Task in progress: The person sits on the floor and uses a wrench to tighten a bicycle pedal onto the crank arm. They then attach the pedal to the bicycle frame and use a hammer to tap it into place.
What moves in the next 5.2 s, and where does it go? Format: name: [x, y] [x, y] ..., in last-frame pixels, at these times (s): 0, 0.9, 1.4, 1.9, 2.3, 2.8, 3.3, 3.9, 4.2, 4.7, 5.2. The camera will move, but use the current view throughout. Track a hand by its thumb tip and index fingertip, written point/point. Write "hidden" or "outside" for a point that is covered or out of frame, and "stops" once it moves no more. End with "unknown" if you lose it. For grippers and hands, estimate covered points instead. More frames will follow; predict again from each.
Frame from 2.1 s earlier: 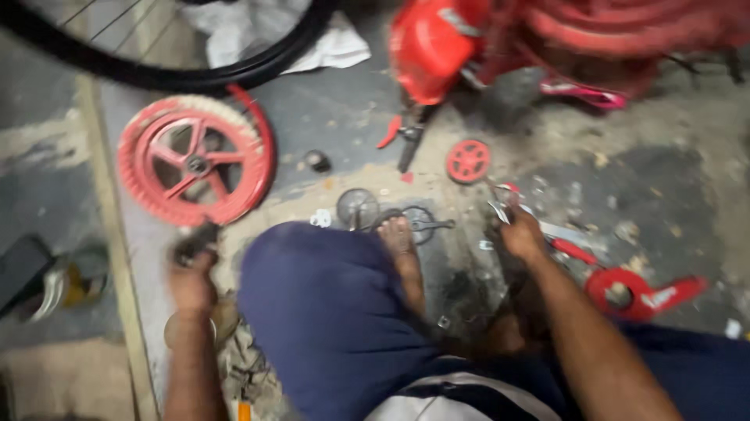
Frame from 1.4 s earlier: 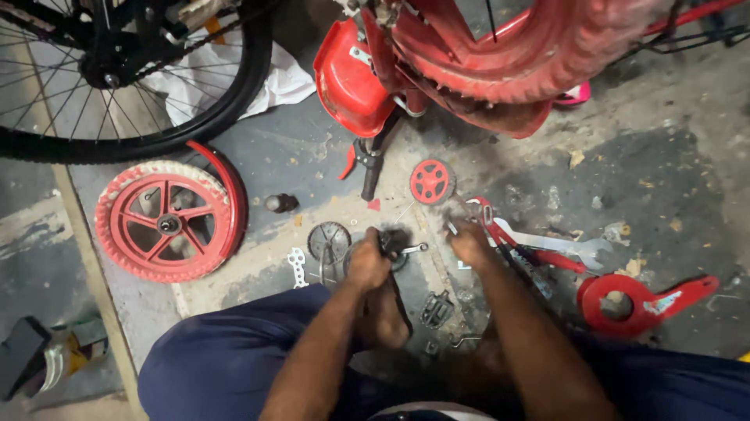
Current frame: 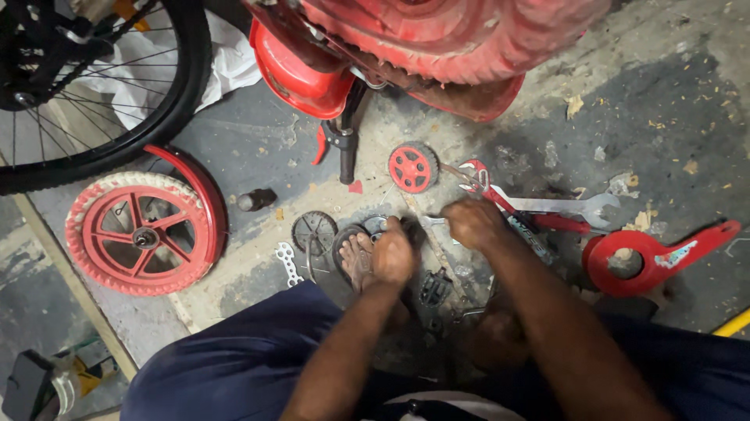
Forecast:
black bicycle pedal: [410, 232] [415, 237] [418, 236] [419, 235] [418, 235] [418, 235] [418, 237] [415, 236] [416, 237] [403, 223] [400, 219]
small silver wrench: [435, 220] [434, 227] [434, 231] [431, 233] [428, 235] [424, 230] [421, 225] [420, 224] [422, 240] [424, 267] [433, 236]
left hand: [410, 234]/[397, 228] [427, 250]/[400, 231] [417, 240]/[403, 230] [416, 242]/[403, 230] [419, 243]/[405, 232] [419, 248]/[404, 232] [412, 243]/[403, 231] [415, 249]/[401, 233] [420, 245]/[396, 222] [400, 214]/[395, 215] [415, 223]/[402, 206]
right hand: [454, 220]/[448, 219] [417, 256]/[417, 252] [442, 236]/[442, 234] [426, 210]/[429, 213] [430, 243]/[422, 227] [397, 274]/[394, 268] [435, 229]/[433, 227] [428, 229]/[424, 223] [425, 244]/[417, 234] [412, 249]/[413, 244] [437, 247]/[432, 235]

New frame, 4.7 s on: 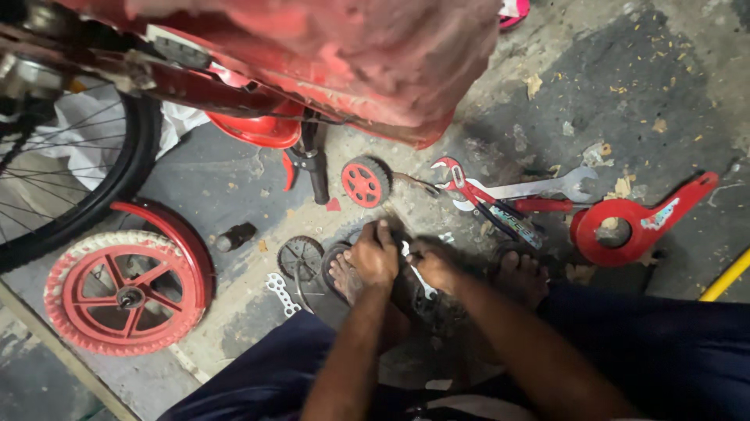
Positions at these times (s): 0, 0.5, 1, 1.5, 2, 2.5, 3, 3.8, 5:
black bicycle pedal: [388, 232] [384, 227] [394, 231] [357, 228] [387, 236] [420, 257] stops
small silver wrench: [417, 271] [420, 239] [422, 242] [455, 233] stops
black crank arm with chainring: [363, 242] [364, 243] [364, 243] [374, 237] [453, 200] outside outside [629, 220] [527, 209]
red children's bicycle: [328, 76] [328, 76] [328, 76] [328, 76] [328, 76] outside outside [334, 177] [367, 126]
left hand: [384, 222]/[379, 223] [400, 227]/[384, 213] [412, 228]/[397, 220] [367, 220]/[359, 209] [404, 233]/[389, 220] [305, 132]/[229, 112] [168, 49]/[107, 34] [167, 28]/[123, 44] [482, 60]/[463, 55]
right hand: [403, 253]/[403, 248] [427, 247]/[420, 236] [431, 244]/[422, 237] [404, 243]/[390, 230] [482, 193]/[479, 183] outside outside [572, 181]/[599, 157] [486, 177]/[511, 154]

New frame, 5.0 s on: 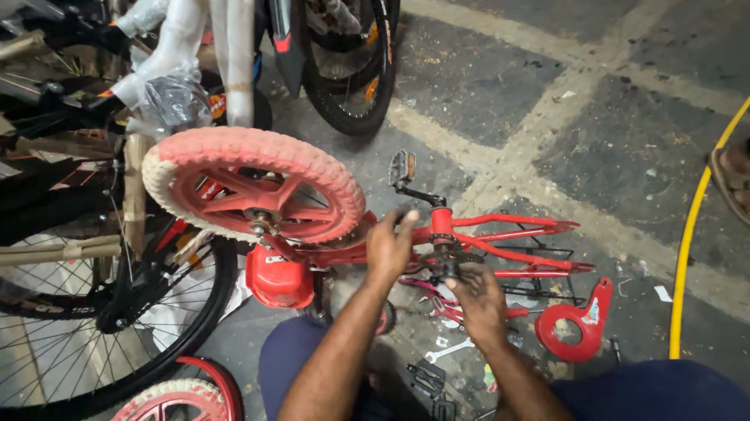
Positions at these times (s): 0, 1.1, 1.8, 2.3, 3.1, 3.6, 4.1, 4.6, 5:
red children's bicycle: [369, 243] [369, 245] [377, 246] [377, 246] [385, 245] [379, 246] stops
left hand: [420, 215]/[415, 218] [422, 206]/[417, 193] [410, 277]/[406, 262] [394, 261]/[390, 250] [478, 291]/[474, 283] [412, 278]/[408, 268] [404, 271]/[391, 258] [377, 298]/[371, 281] [386, 329]/[376, 316]
right hand: [449, 284]/[459, 268] [451, 282]/[462, 270] [513, 335]/[520, 330] [461, 359]/[464, 351] [459, 175]/[477, 154] [484, 210]/[491, 203] [649, 309]/[662, 289] outside [522, 353]/[518, 332]

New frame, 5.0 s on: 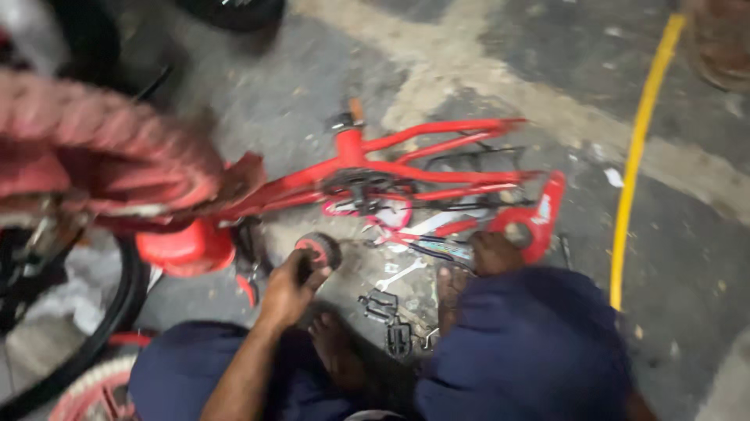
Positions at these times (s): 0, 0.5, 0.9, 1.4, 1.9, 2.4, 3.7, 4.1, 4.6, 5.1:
black crank arm with chainring: [357, 184] [357, 184] [357, 184] [366, 184] [348, 190] [345, 194] [365, 179] [361, 179] [353, 177] [345, 177]
small metal cotter pin: hidden hidden hidden hidden [550, 189] [392, 182] [387, 182] hidden hidden hidden
left hand: [327, 270]/[314, 257] [348, 274]/[336, 252] [354, 274]/[342, 253] [391, 213]/[389, 196] [343, 191]/[337, 174] [346, 186]/[340, 166] [354, 189]/[347, 165] [352, 185]/[345, 164] [354, 198]/[303, 164] [343, 199]/[318, 162]
right hand: [475, 259]/[470, 239] [459, 233]/[455, 225] [447, 240]/[449, 239] [509, 246]/[509, 232] [568, 202]/[587, 178] [406, 185]/[408, 174] [389, 209]/[397, 175] [384, 214]/[393, 173] [605, 269]/[616, 255] [506, 309]/[513, 301]

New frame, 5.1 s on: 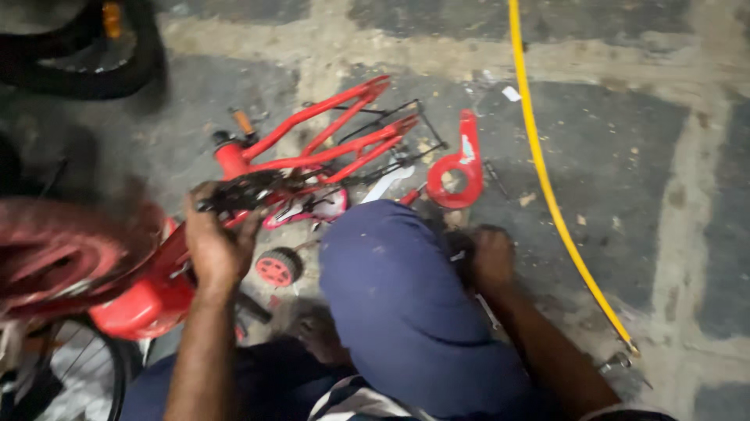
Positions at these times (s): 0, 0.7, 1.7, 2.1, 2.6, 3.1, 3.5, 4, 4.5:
black crank arm with chainring: [255, 189] [271, 176] [282, 180] [278, 179] [279, 180] [277, 178] [280, 178] [282, 178] [292, 168]
wooden-handled hammer: hidden hidden [341, 202] [350, 215] [343, 230] [362, 179] [427, 131] [427, 140] [388, 150]
left hand: [264, 210]/[223, 186] [246, 178]/[249, 156] [270, 181]/[273, 171] [263, 182]/[269, 172] [265, 183]/[269, 174] [252, 195]/[251, 192] [253, 194]/[255, 192] [252, 193]/[254, 193] [256, 187]/[259, 189]
right hand: [470, 249]/[475, 239] [543, 182]/[546, 162] [348, 218]/[341, 203] [356, 223]/[349, 208] [340, 244]/[335, 218] [357, 161]/[340, 178] [417, 134]/[385, 152] [377, 131]/[362, 159] [360, 153]/[368, 150]

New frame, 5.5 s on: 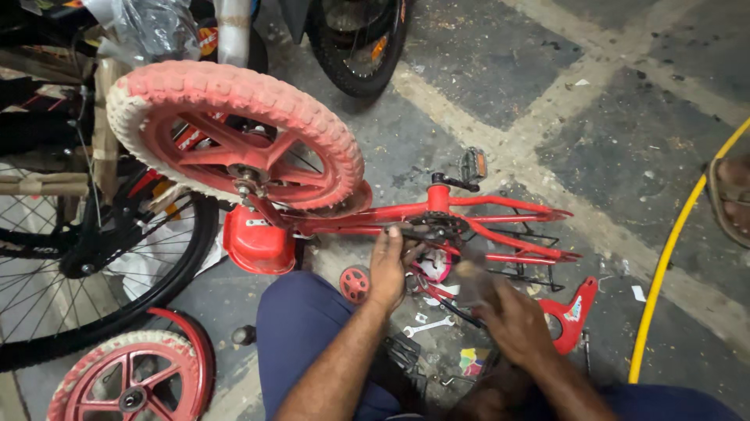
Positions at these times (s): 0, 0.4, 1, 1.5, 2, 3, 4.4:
wooden-handled hammer: [486, 287] [473, 298] [468, 317] [455, 315] [498, 304] [499, 264] [537, 263]
left hand: [392, 229]/[407, 227] [399, 230]/[415, 231] [401, 226]/[418, 226] [407, 225]/[421, 224] [425, 218]/[446, 229] [432, 221]/[452, 233] [432, 221]/[426, 216]
right hand: [477, 298]/[489, 272] [462, 309]/[458, 286] [463, 318]/[459, 302] [456, 325]/[457, 298] [489, 299]/[486, 290] [490, 260]/[489, 243] [513, 271]/[529, 264]

